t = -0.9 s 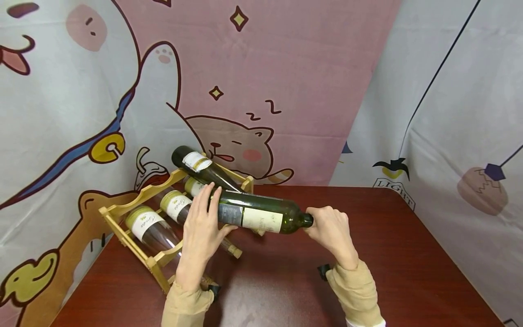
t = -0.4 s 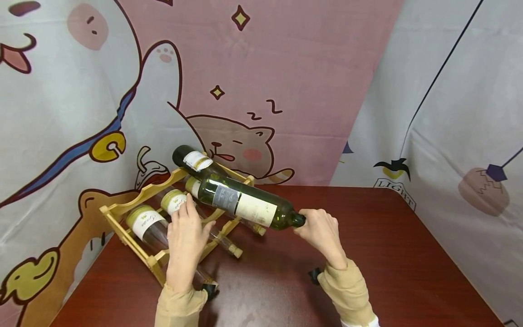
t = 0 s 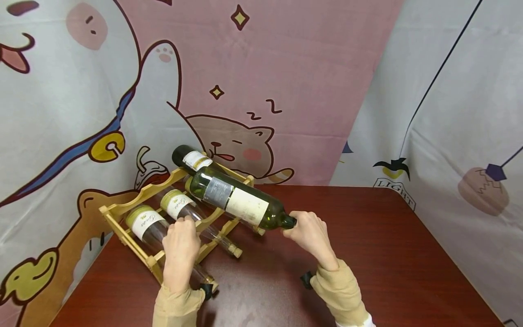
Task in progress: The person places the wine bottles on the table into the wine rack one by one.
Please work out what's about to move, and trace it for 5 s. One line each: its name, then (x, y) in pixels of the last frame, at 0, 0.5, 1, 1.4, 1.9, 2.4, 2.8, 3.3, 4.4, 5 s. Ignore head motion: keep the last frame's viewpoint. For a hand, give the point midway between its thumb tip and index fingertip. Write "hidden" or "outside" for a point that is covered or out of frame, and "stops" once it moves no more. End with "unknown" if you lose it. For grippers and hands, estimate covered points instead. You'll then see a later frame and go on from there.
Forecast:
green wine bottle with cream and gray labels: (239, 201) (218, 195) (203, 187) (191, 189) (188, 190) (183, 190) stops
right hand: (291, 232) (264, 232) (244, 225) (229, 219) (218, 216) (213, 216) (210, 216) (210, 217) (219, 219) (221, 221)

